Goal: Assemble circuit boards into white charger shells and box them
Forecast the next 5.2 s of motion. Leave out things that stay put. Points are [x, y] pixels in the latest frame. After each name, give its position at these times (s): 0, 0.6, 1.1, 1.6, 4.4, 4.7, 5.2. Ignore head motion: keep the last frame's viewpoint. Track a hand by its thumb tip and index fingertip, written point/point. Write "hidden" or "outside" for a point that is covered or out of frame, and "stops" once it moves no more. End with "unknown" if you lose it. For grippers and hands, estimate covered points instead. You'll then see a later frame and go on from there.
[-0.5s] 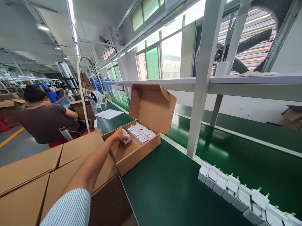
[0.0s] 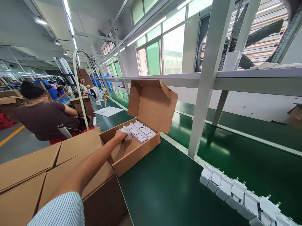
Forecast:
second bunch of white chargers: [214, 181] [214, 181] [217, 183] [215, 185] [133, 142] [134, 139] [135, 135]
third bunch of white chargers: [247, 204] [247, 204] [247, 204] [247, 204] [247, 204] [247, 204] [249, 193]
left hand: [132, 125]/[129, 123] [204, 173]/[205, 150] [213, 197]/[225, 170] [223, 204]/[210, 149] [139, 143]/[137, 142] [161, 136]/[159, 135] [265, 220]/[271, 187]

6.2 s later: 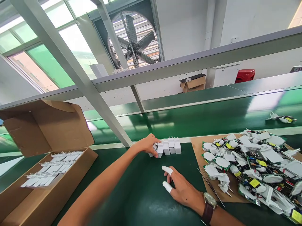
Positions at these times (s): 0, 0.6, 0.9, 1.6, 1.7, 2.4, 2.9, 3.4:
third bunch of white chargers: [155, 149] [147, 166] [149, 166] [148, 166] [148, 165] [148, 166] [147, 169] [26, 203]
left hand: [157, 160]/[161, 148] [141, 177]/[144, 146] [145, 181]/[146, 149] [147, 170]/[143, 150] [146, 171]/[144, 151] [152, 182]/[147, 150] [149, 181]/[142, 150] [34, 205]/[17, 189]
right hand: [168, 184]/[161, 168] [163, 177]/[162, 160] [152, 178]/[155, 152] [150, 172]/[152, 157] [151, 172]/[150, 158] [148, 177]/[155, 154] [151, 181]/[156, 159] [152, 187]/[155, 166]

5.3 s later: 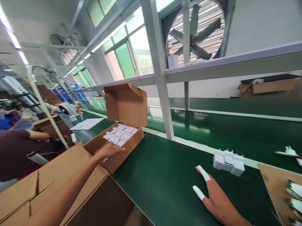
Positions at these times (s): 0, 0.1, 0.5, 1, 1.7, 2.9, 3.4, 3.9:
fourth bunch of white chargers: [229, 163] [229, 163] [229, 163] [227, 162] [219, 166] hidden hidden [115, 135]
right hand: [199, 187]/[198, 167] [197, 186]/[195, 166] [198, 185]/[194, 167] [198, 184]/[192, 172] [233, 161]/[216, 152] [219, 169]/[214, 159] unknown

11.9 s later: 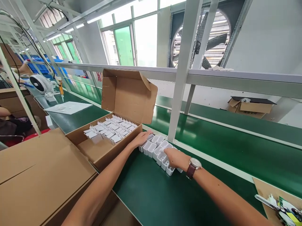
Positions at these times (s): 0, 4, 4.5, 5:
second bunch of empty white shells: hidden hidden [150, 188] [140, 177]

